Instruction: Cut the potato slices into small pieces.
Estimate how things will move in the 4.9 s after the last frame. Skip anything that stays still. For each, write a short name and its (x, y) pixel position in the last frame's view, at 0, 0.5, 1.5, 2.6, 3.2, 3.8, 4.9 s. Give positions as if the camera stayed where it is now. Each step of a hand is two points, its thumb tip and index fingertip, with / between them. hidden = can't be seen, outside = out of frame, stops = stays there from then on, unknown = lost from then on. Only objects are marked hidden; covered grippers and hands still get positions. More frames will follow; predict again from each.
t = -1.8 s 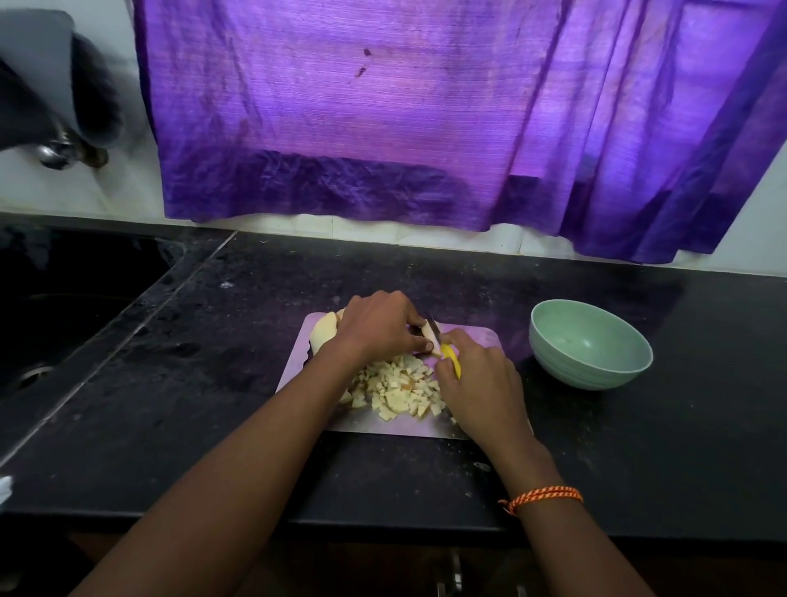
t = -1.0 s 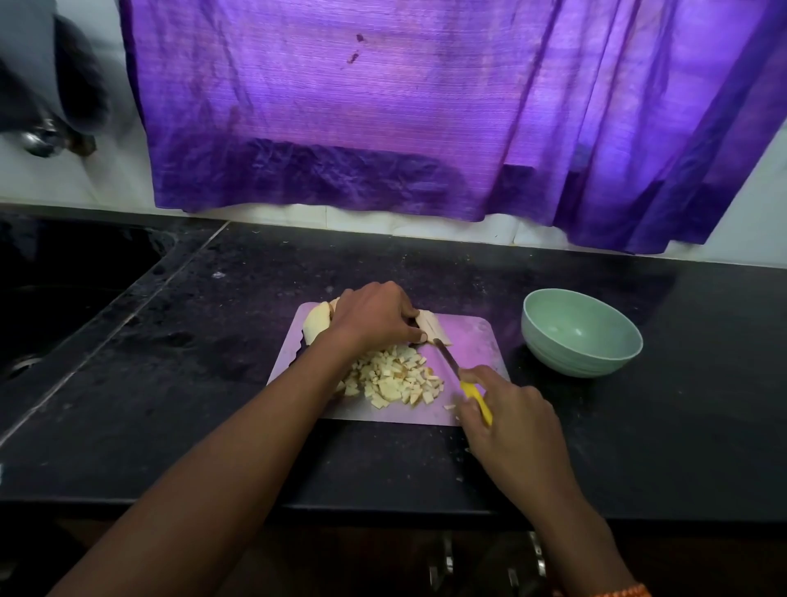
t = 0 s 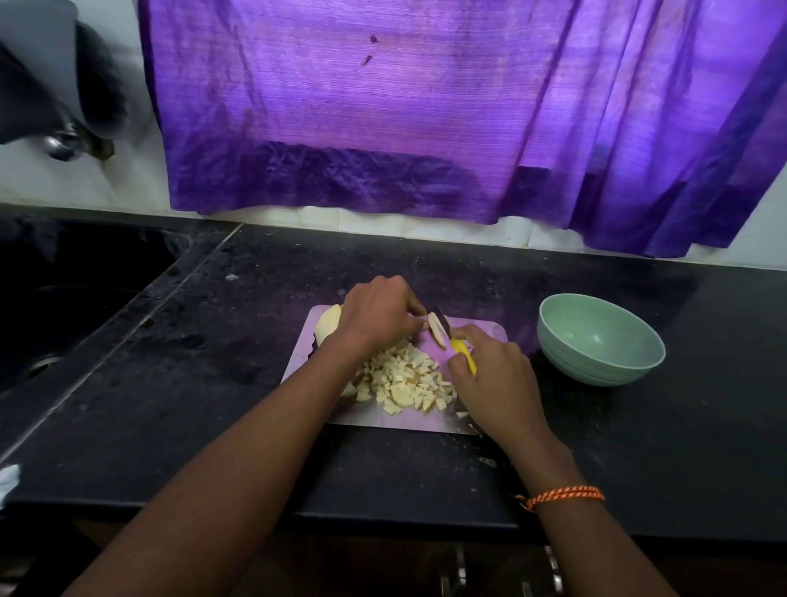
yellow-handled knife: (456, 343) (451, 348) (468, 379) (493, 350) (492, 357) (482, 362) (484, 355)
potato slice: (437, 329) (439, 328) (445, 331) (454, 332) (454, 336) stops
left hand: (424, 314)/(421, 307) (428, 316)/(424, 311) (433, 322)/(418, 321) (432, 322)/(457, 306) (450, 326)/(444, 317) (448, 326)/(436, 324) (460, 327)/(447, 320)
right hand: (458, 351)/(455, 326) (454, 350)/(448, 330) (464, 381)/(462, 355) (496, 361)/(496, 333) (494, 364)/(493, 342) (483, 364)/(482, 336) (488, 362)/(485, 326)

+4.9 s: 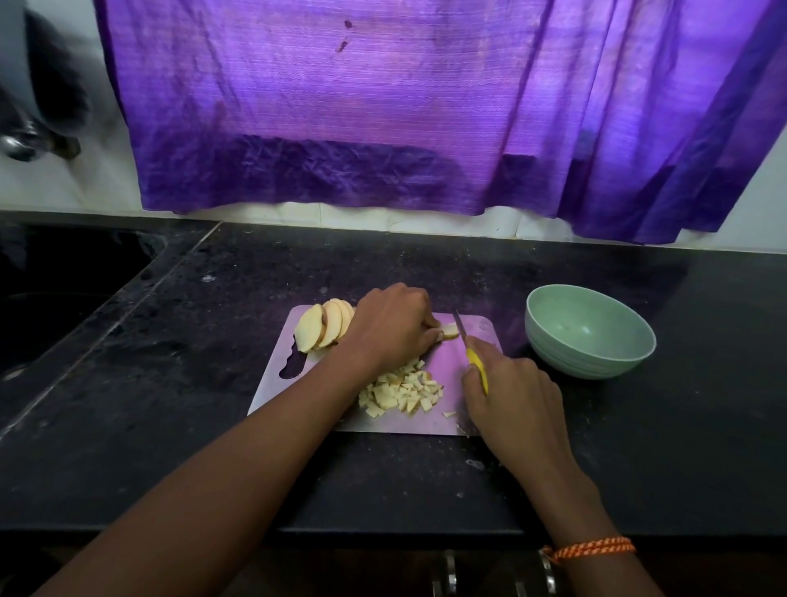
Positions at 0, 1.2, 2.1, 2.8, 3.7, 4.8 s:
yellow-handled knife: (470, 352) (459, 357) (461, 351) (461, 368) (445, 356) (442, 353)
potato slice: (445, 331) (439, 331) (437, 329) (434, 330) (432, 332) (424, 331)
left hand: (445, 323)/(432, 315) (433, 320)/(418, 317) (430, 317)/(419, 310) (430, 317)/(411, 320) (429, 320)/(413, 319) (422, 317)/(414, 311)
right hand: (474, 359)/(470, 322) (461, 361)/(454, 328) (466, 363)/(459, 326) (462, 372)/(455, 339) (445, 356)/(440, 325) (442, 354)/(442, 323)

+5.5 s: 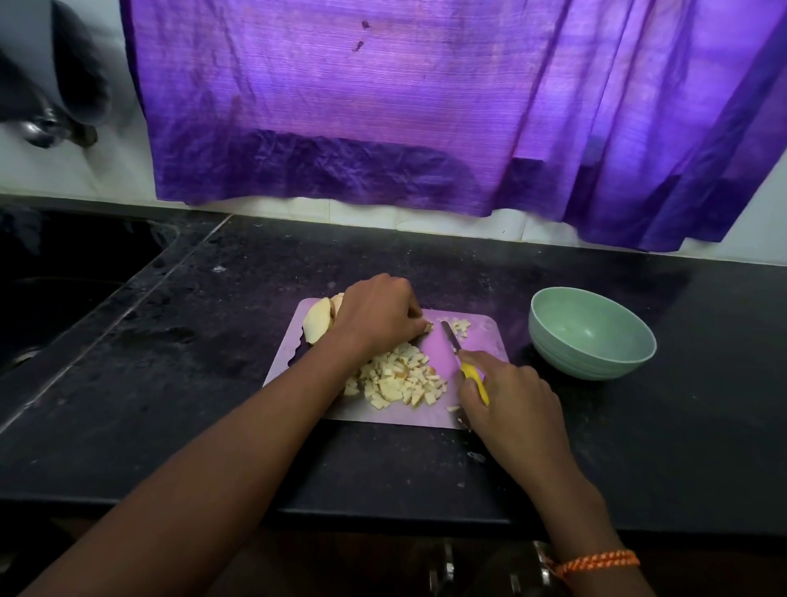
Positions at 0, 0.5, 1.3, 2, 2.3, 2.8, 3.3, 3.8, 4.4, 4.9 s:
yellow-handled knife: (466, 368) (447, 348) (462, 367) (440, 351) (443, 357) (455, 348) (443, 352) (468, 376) (471, 354) (479, 362)
left hand: (431, 315)/(419, 308) (415, 304)/(415, 303) (430, 318)/(419, 312) (415, 308)/(411, 308) (424, 316)/(412, 314) (405, 290)/(405, 291) (418, 312)/(410, 311) (423, 314)/(413, 311) (418, 309)/(437, 306) (394, 310)/(421, 328)
right hand: (462, 373)/(460, 343) (447, 354)/(444, 322) (458, 372)/(456, 343) (438, 349)/(435, 326) (442, 361)/(436, 334) (462, 361)/(452, 324) (443, 353)/(435, 329) (474, 387)/(460, 353) (474, 362)/(466, 337) (486, 369)/(483, 352)

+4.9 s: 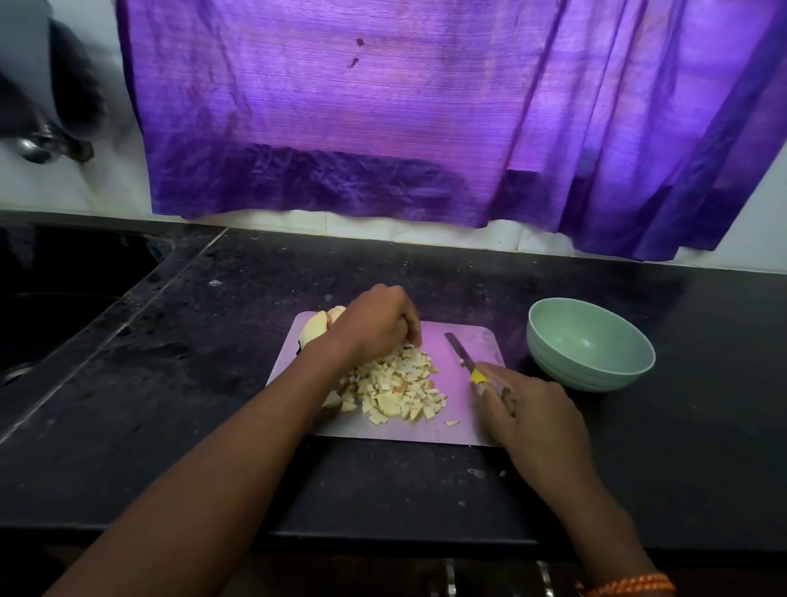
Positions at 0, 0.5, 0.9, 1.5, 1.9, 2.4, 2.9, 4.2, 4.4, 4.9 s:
yellow-handled knife: (477, 375) (442, 366) (452, 359) (432, 374) (452, 359) (450, 362) (448, 366) (467, 360) (462, 366) (467, 379)
potato slice: (312, 329) (312, 329) (312, 329) (312, 329) (312, 329) (314, 340) (306, 331) (447, 350) (441, 345) (447, 352)
left hand: (391, 322)/(418, 340) (414, 346)/(424, 337) (388, 317)/(407, 313) (389, 320)/(406, 318) (383, 313)/(395, 311) (335, 315)/(331, 309) (306, 310)/(336, 304) (451, 360)/(434, 330) (443, 353)/(426, 328) (436, 341)/(432, 329)
right hand: (485, 383)/(482, 365) (458, 373)/(448, 351) (466, 368)/(460, 344) (445, 379)/(436, 357) (464, 368)/(459, 344) (461, 366)/(455, 347) (458, 371)/(452, 353) (470, 370)/(470, 353) (463, 375)/(461, 354) (465, 387)/(463, 359)

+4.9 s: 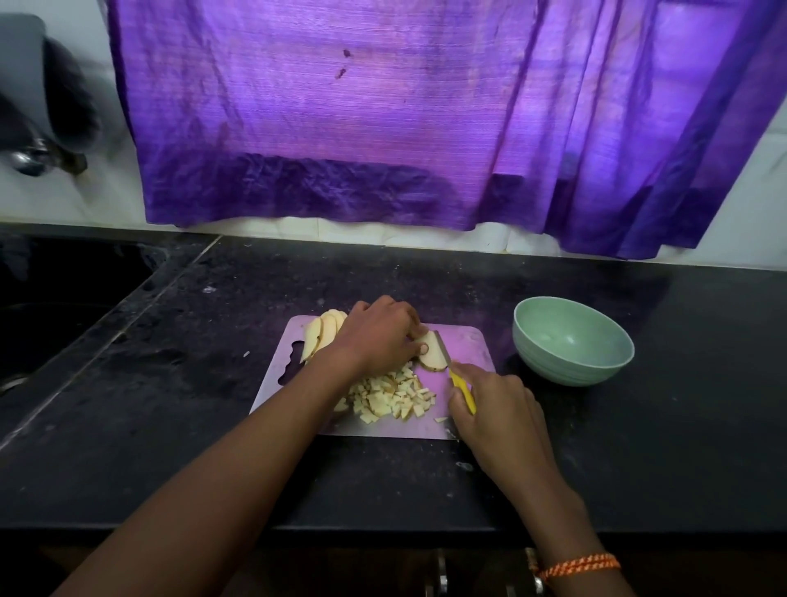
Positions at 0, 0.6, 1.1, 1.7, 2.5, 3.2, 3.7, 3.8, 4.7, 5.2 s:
yellow-handled knife: (455, 377) (453, 362) (454, 373) (467, 365) (448, 374) (444, 354) (439, 354) (440, 353) (460, 406) (435, 351)
potato slice: (432, 350) (429, 343) (427, 342) (425, 338) (422, 339) stops
left hand: (426, 341)/(422, 329) (436, 355)/(416, 335) (431, 353)/(420, 324) (430, 349)/(414, 329) (428, 348)/(415, 325) (426, 350)/(413, 323) (426, 350)/(413, 329) (426, 350)/(412, 329) (423, 343)/(407, 320) (424, 347)/(406, 324)
right hand: (453, 385)/(451, 358) (456, 367)/(449, 344) (454, 377)/(449, 357) (466, 382)/(465, 346) (448, 375)/(442, 348) (450, 364)/(439, 341) (442, 357)/(436, 344) (442, 357)/(437, 345) (455, 414)/(457, 381) (440, 356)/(434, 335)

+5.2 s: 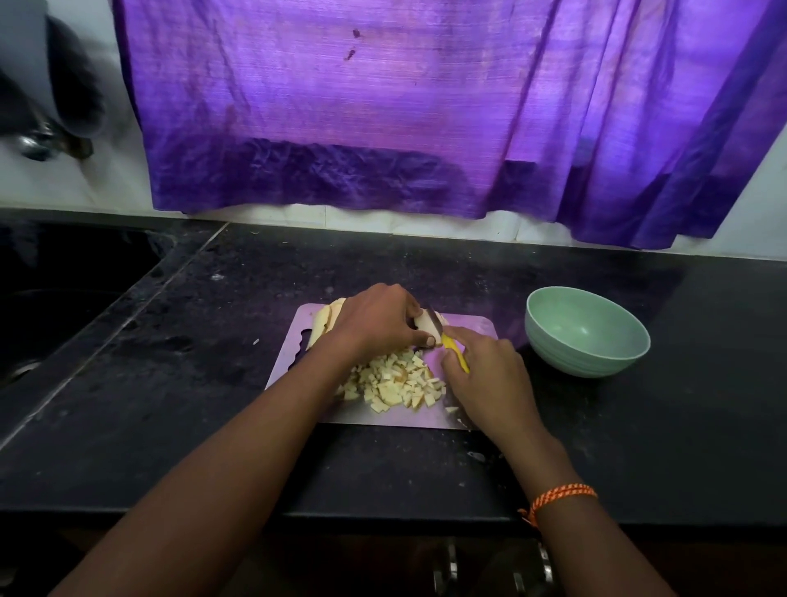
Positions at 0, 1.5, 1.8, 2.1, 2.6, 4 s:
yellow-handled knife: (446, 341) (447, 342) (444, 341) (444, 344) (467, 384) (443, 348)
right hand: (452, 346)/(445, 325) (445, 344)/(443, 326) (447, 344)/(438, 323) (437, 344)/(435, 327) (463, 390)/(459, 360) (440, 349)/(436, 330)

